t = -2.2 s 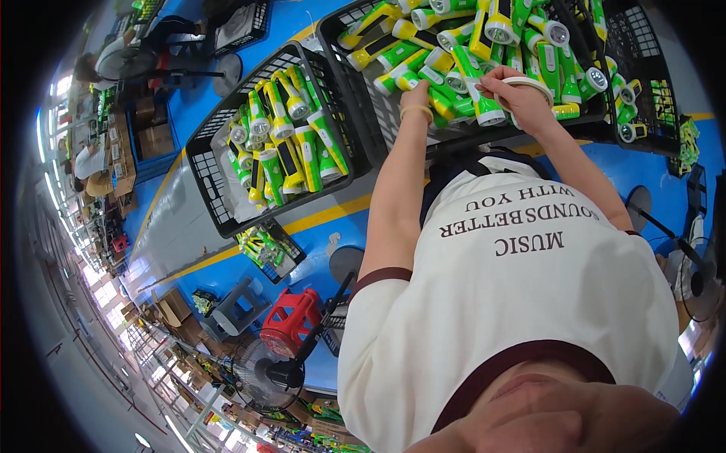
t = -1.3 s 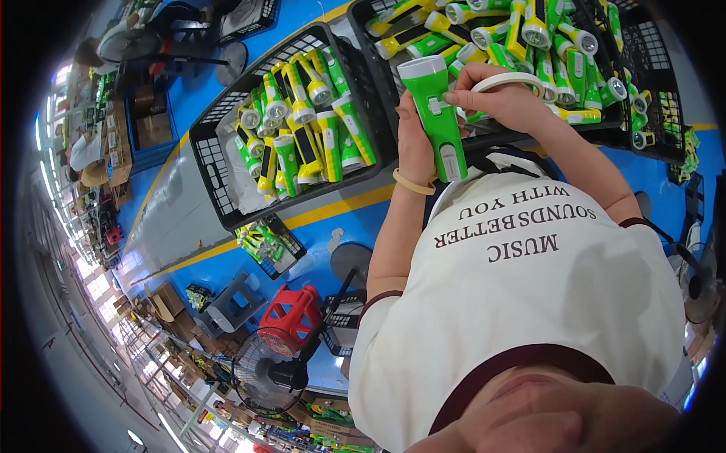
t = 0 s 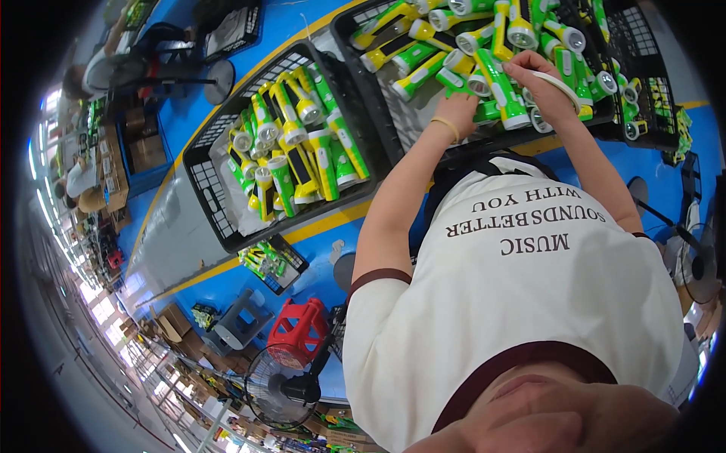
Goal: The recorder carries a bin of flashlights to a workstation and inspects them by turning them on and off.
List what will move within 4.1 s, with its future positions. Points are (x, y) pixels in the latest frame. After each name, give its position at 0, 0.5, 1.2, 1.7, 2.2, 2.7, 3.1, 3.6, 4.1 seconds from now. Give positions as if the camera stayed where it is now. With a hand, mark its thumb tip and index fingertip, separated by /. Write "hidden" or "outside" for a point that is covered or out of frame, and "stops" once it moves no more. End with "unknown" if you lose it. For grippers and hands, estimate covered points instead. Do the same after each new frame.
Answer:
white tape roll: (555, 89) (537, 106) (494, 118) (409, 130) (516, 89) (542, 82) (521, 64) (464, 85) (483, 74)
green and yellow flashlight: (465, 91) (456, 79) (396, 95) (336, 144) (279, 108) hidden hidden hidden hidden
green and yellow flashlight: hidden hidden (413, 58) (413, 58) (413, 58) (404, 60) (450, 82) (379, 126) (242, 135)
left hand: (476, 120)/(471, 102) (465, 105)/(459, 92) (403, 124)/(390, 103) (348, 152)/(351, 141) (290, 103)/(285, 101) (415, 62)/(398, 56) (442, 88)/(433, 63) (391, 110)/(383, 103) (250, 124)/(244, 132)
right hand: (508, 68)/(510, 70) (491, 101)/(489, 104) (435, 119)/(451, 106) (366, 148)/(376, 143) (473, 77)/(477, 81) (501, 73)/(500, 78) (471, 79)/(477, 82) (410, 101)/(419, 95) (434, 67)/(441, 71)

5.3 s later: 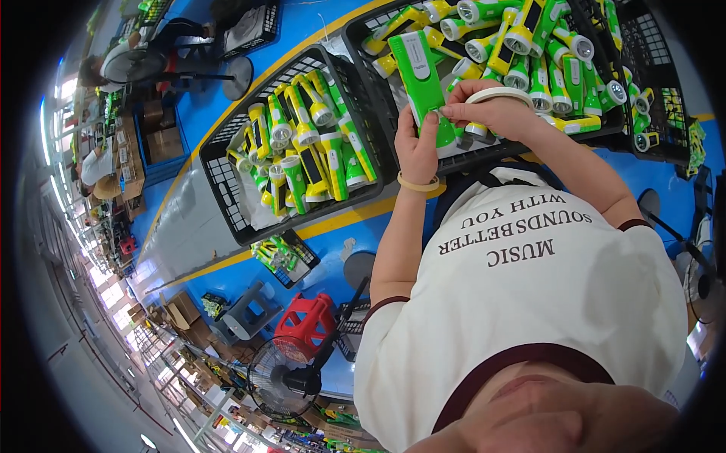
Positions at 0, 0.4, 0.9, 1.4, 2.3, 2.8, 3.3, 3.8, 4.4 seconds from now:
white tape roll: (499, 99) (445, 107) (450, 85) (546, 95) (515, 111) (470, 130) (446, 120) (509, 93) (551, 106)
green and yellow flashlight: (424, 91) (369, 115) (325, 96) hidden hidden hidden hidden hidden hidden
green and yellow flashlight: (411, 70) (411, 70) (411, 70) (430, 52) (428, 95) (365, 130) (340, 141) (302, 101) hidden
green and yellow flashlight: (456, 126) (456, 126) (456, 126) (456, 126) (456, 126) (456, 126) (456, 126) (456, 126) (438, 107)
left hand: (430, 116)/(423, 98) (377, 133)/(374, 112) (325, 93)/(336, 92) (430, 67)/(423, 54) (424, 136)/(406, 99) (379, 152)/(373, 121) (373, 142)/(370, 127) (314, 106)/(302, 115) (444, 120)/(442, 119)
right hand: (446, 111)/(453, 114) (395, 125)/(409, 120) (401, 81)/(411, 82) (505, 81)/(509, 85) (456, 124)/(461, 122) (407, 150)/(419, 146) (390, 141)/(404, 131) (464, 85)/(470, 90) (514, 97)/(515, 102)

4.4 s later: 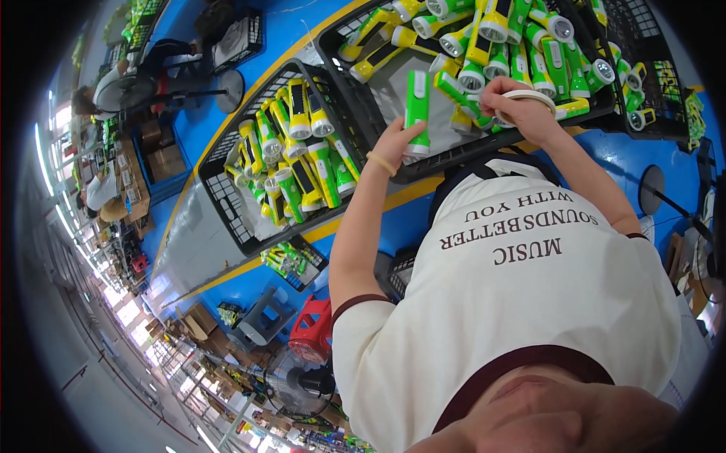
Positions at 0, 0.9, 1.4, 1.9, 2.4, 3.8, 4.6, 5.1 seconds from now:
white tape roll: (526, 101) (424, 138) (463, 92) (562, 81) (492, 99) (464, 104) (537, 106) (470, 110)
green and yellow flashlight: (416, 112) (358, 149) (271, 149) hidden hidden hidden hidden hidden
green and yellow flashlight: (459, 96) (459, 96) (459, 96) (445, 98) (415, 116) (299, 176) (303, 191) (303, 191)
green and yellow flashlight: (462, 118) (462, 118) (462, 118) (462, 118) (462, 118) (462, 118) (424, 120) (391, 110)
left hand: (423, 125)/(422, 123) (372, 167)/(368, 151) (277, 141)/(272, 148) (449, 94)/(440, 89) (392, 123)/(420, 99) (313, 177)/(297, 176) (418, 141)/(428, 128) (426, 148)/(406, 113)
right hand: (486, 97)/(488, 101) (384, 167)/(394, 153) (418, 103)/(427, 106) (516, 75)/(518, 77) (448, 130)/(456, 130) (419, 118)/(429, 117) (497, 108)/(501, 112) (422, 133)/(432, 132)

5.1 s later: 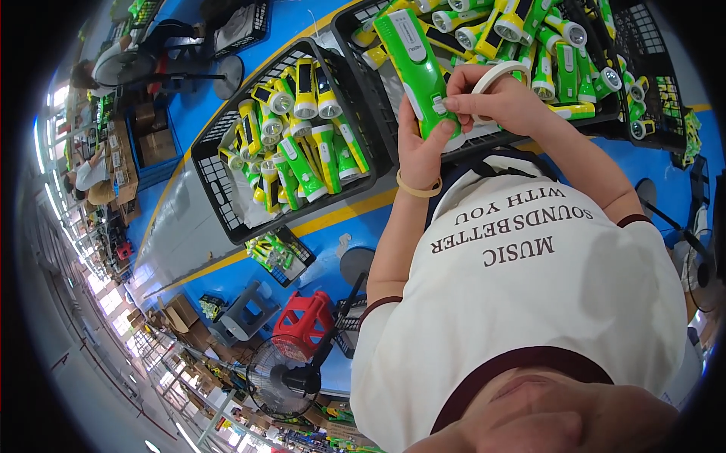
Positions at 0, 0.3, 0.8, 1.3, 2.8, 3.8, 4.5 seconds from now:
white tape roll: (500, 84) (469, 97) (410, 119) (506, 79) (497, 81) (416, 101) (571, 74)
green and yellow flashlight: (417, 77) (368, 98) (338, 148) (264, 164) (274, 182) stops
green and yellow flashlight: hidden hidden hidden (439, 94) (423, 102) (368, 155) (333, 160)
left hand: (451, 119)/(430, 85) (389, 123)/(386, 95) (365, 152)/(351, 136) (279, 152)/(263, 155) (407, 105)/(416, 80) (362, 135)/(364, 128) (454, 82)/(438, 64)
right hand: (451, 102)/(458, 104) (413, 118)/(437, 99) (364, 149)/(384, 139) (459, 75)/(468, 82) (441, 100)/(446, 99) (369, 129)/(385, 128) (543, 43)/(542, 56)

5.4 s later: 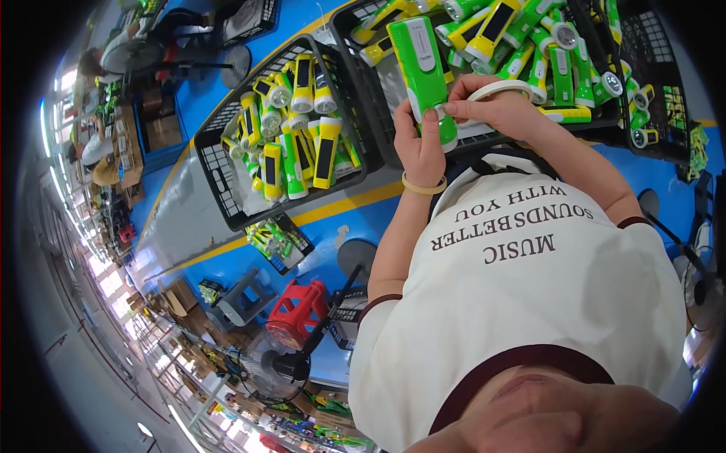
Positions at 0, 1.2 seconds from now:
white tape roll: (501, 92) (546, 87)
green and yellow flashlight: (423, 82) (316, 126)
left hand: (424, 114)/(421, 97) (418, 82)/(401, 71)
right hand: (448, 109)/(455, 109) (504, 70)/(508, 76)

